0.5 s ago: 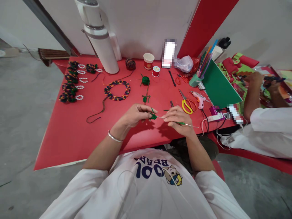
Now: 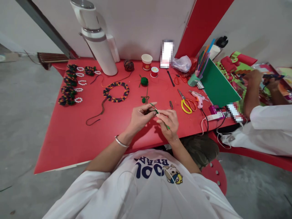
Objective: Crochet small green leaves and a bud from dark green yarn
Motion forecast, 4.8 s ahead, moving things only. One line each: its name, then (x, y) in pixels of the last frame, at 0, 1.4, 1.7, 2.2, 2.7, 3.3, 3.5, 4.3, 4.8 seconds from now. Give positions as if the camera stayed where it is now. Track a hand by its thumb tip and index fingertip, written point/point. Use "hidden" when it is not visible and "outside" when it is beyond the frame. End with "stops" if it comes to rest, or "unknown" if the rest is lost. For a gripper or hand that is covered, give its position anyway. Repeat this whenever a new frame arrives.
green-handled crochet hook: (166, 124) (168, 122) (163, 124) (173, 114) (175, 114) (167, 124) (162, 125) (163, 127) (166, 129)
left hand: (160, 113)/(159, 105) (159, 117)/(161, 110) (159, 115)/(159, 107) (156, 117)/(158, 112) (154, 117)/(157, 112) (154, 115)/(156, 108) (156, 113)/(157, 106) (152, 116)/(156, 114) (158, 113)/(157, 112)
right hand: (157, 121)/(155, 116) (160, 122)/(156, 118) (156, 120)/(155, 116) (169, 115)/(162, 116) (167, 116)/(163, 117) (156, 122)/(155, 120) (154, 122)/(151, 118) (156, 125)/(155, 122) (157, 126)/(156, 123)

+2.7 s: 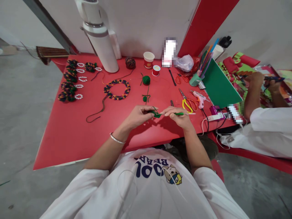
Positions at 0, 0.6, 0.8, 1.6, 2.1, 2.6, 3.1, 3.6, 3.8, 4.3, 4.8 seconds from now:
green-handled crochet hook: (176, 114) (168, 124) (163, 124) (164, 126) (167, 128) (164, 123) (164, 124) (172, 124) (179, 119) (174, 122) (174, 125)
left hand: (155, 116)/(158, 111) (155, 114)/(157, 107) (157, 112)/(158, 105) (153, 115)/(157, 113) (159, 112)/(158, 111) (157, 116)/(159, 109) (158, 112)/(159, 111) (155, 114)/(159, 113) (159, 117)/(161, 114) (161, 117)/(162, 110) (163, 118)/(161, 113)
right hand: (168, 115)/(164, 116) (157, 121)/(156, 119) (154, 121)/(152, 117) (157, 124)/(156, 121) (158, 125)/(157, 122) (159, 122)/(157, 120) (158, 123)/(156, 121) (162, 121)/(159, 121) (170, 116)/(165, 117) (166, 121)/(160, 118) (165, 123)/(161, 119)

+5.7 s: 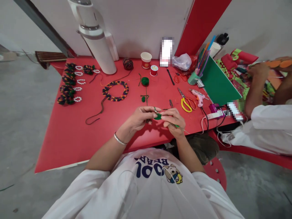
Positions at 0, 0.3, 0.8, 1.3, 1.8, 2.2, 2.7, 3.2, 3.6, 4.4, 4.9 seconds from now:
green-handled crochet hook: (172, 123) (174, 123) (178, 123) (172, 118) (170, 121) (170, 122) (175, 123) (176, 119) (168, 124) (174, 114) (176, 113)
right hand: (163, 126)/(161, 118) (164, 126)/(162, 120) (168, 125)/(164, 122) (170, 117)/(163, 115) (162, 119)/(158, 115) (161, 123)/(158, 117) (164, 126)/(162, 120) (172, 121)/(163, 119) (160, 121)/(158, 116) (170, 114)/(162, 114) (171, 112)/(165, 115)

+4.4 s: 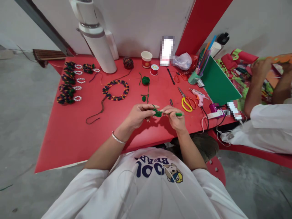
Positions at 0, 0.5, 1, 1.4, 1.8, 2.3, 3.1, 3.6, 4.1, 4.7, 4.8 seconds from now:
green-handled crochet hook: (175, 114) (177, 113) (171, 124) (163, 123) (163, 124) (163, 125) (164, 126) (165, 125) (163, 124) (164, 123) (164, 122)
right hand: (171, 113)/(164, 114) (173, 112)/(167, 115) (160, 119)/(157, 118) (155, 120)/(152, 117) (156, 119)/(153, 117) (156, 120)/(152, 116) (157, 121)/(154, 117) (158, 120)/(155, 117) (157, 120)/(155, 117) (157, 121)/(155, 118) (157, 122)/(156, 120)

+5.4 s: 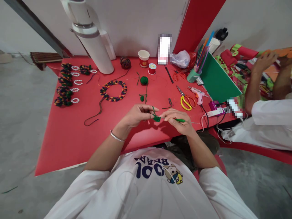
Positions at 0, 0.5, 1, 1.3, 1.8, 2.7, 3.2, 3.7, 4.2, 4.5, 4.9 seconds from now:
green-handled crochet hook: (177, 120) (175, 117) (176, 120) (177, 120) (168, 128) (168, 122) (172, 118) (176, 116) (176, 114) (169, 121) (166, 123)
small green crochet piece: (157, 119) (158, 116) (159, 122) (160, 119) (161, 115) (160, 110) (154, 114) (152, 115) (153, 117) (155, 112) (156, 111)
left hand: (155, 118)/(157, 111) (159, 117)/(159, 109) (161, 123)/(160, 116) (161, 120)/(162, 111) (163, 114)/(162, 103) (162, 110)/(160, 101) (156, 115)/(157, 106) (152, 117)/(156, 110) (153, 117)/(158, 110) (155, 113)/(157, 103) (158, 112)/(158, 102)
right hand: (169, 120)/(164, 122) (170, 118)/(163, 117) (169, 122)/(164, 123) (172, 119)/(165, 119) (160, 123)/(159, 119) (162, 118)/(160, 114) (164, 118)/(161, 115) (167, 120)/(163, 117) (171, 115)/(165, 115) (160, 119)/(157, 115) (158, 118)/(155, 114)

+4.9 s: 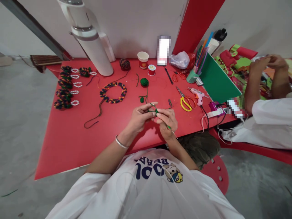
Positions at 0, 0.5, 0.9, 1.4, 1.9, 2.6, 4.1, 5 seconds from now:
green-handled crochet hook: (167, 125) (174, 120) (177, 118) (169, 124) (169, 116) (168, 120) (176, 126) (171, 128)
small green crochet piece: (156, 113) (152, 116) (150, 119) (155, 115) (159, 113) (158, 113) (165, 119) (160, 119)
left hand: (158, 114)/(158, 104) (152, 119)/(157, 109) (151, 121)/(157, 116) (157, 116)/(157, 112) (159, 114)/(158, 112) (157, 112)/(159, 113) (154, 113)/(151, 119) (157, 115)/(158, 117)
right hand: (157, 120)/(155, 116) (165, 122)/(161, 118) (168, 123)/(165, 120) (160, 122)/(157, 119) (160, 115)/(161, 112) (159, 115)/(160, 114) (166, 122)/(167, 121) (161, 123)/(161, 122)

